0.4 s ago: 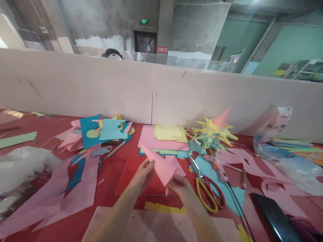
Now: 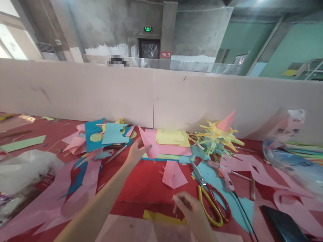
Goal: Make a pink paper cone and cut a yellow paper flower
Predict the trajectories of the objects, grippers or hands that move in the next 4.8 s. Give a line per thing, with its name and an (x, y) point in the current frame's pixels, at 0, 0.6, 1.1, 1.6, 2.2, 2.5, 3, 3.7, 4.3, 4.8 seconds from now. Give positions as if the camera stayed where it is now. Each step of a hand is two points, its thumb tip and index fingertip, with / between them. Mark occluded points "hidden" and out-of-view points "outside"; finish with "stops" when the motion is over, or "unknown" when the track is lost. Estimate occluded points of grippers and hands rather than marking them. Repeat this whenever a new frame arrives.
pink paper cone: (147, 141) (150, 135) (149, 138) stops
pink paper offcut: (174, 175) (174, 175) (174, 175) (174, 175) (174, 175) (174, 175) (169, 174) (172, 169) (139, 207) (135, 205)
left hand: (151, 145)/(148, 138) (153, 142)/(149, 135) (177, 188)/(177, 170) (187, 238)/(188, 220) (146, 201)/(149, 204) (119, 189)/(120, 196) (130, 192)/(123, 200) (130, 189)/(124, 196) (145, 195)/(151, 187) (138, 190)/(141, 180)
right hand: (174, 196)/(174, 204) (175, 198)/(176, 212) (203, 188)/(183, 174) (217, 203)/(189, 178) (181, 208)/(173, 204) (196, 191)/(200, 185) (167, 172)/(175, 171) (173, 173)/(172, 169) (144, 192)/(137, 197) (138, 199)/(139, 208)

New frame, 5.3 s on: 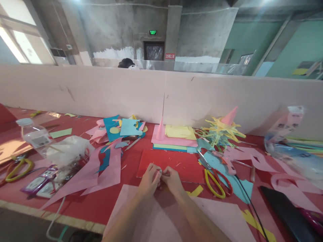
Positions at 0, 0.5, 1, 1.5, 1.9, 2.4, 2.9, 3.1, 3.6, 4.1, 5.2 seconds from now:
pink paper offcut: (159, 177) hidden hidden hidden (119, 138) stops
left hand: (160, 173)/(162, 173) (154, 165)/(149, 174) (154, 167)/(157, 165) (140, 136)/(141, 135) (145, 132)/(143, 126) (174, 146)/(174, 142) (171, 144)/(173, 143) (171, 144)/(173, 144) (171, 145)/(174, 144) (174, 145)/(173, 142) (170, 143)/(173, 143)

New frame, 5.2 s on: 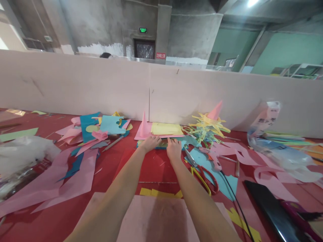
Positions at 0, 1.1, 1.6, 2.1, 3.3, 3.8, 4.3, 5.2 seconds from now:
left hand: (156, 141)/(159, 140) (161, 141)/(160, 139) (162, 131)/(163, 125) (160, 132)/(164, 128) unknown
right hand: (170, 143)/(168, 138) (169, 145)/(167, 144) (169, 144)/(167, 143) (170, 143)/(167, 140) (170, 143)/(169, 136) (173, 143)/(173, 139) (173, 141)/(175, 132) (175, 143)/(177, 134)

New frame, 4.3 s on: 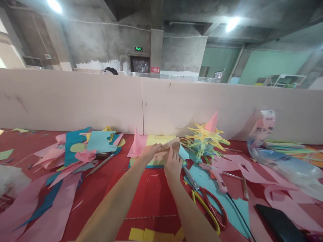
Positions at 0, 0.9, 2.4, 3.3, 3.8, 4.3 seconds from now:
large yellow paper sheet: (157, 160) hidden (166, 156) (163, 158) (161, 159) (160, 159)
left hand: (158, 151)/(161, 149) (160, 156)/(160, 154) (161, 158)/(161, 157) (159, 156)/(160, 155) (158, 155)/(157, 154) (158, 155)/(158, 154)
right hand: (170, 158)/(172, 147) (172, 160)/(174, 149) (170, 161)/(170, 154) (168, 159)/(167, 153) (168, 158)/(167, 154) (166, 156)/(165, 156)

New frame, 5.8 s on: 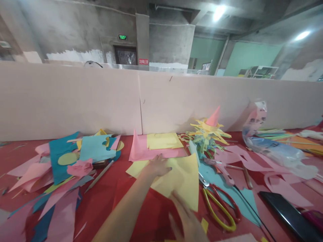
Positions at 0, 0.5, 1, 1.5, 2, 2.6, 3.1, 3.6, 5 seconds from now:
large yellow paper sheet: (174, 177) (176, 177) (173, 180) (165, 180) (186, 192) (186, 199) (181, 205) (183, 202) (178, 188)
right hand: (173, 213)/(172, 192) (167, 223)/(173, 201) (178, 226)/(173, 201) (204, 229)/(198, 228) (185, 238)/(176, 205) (193, 226)/(187, 201) outside/(184, 210) (194, 228)/(196, 198) (191, 231)/(190, 210)

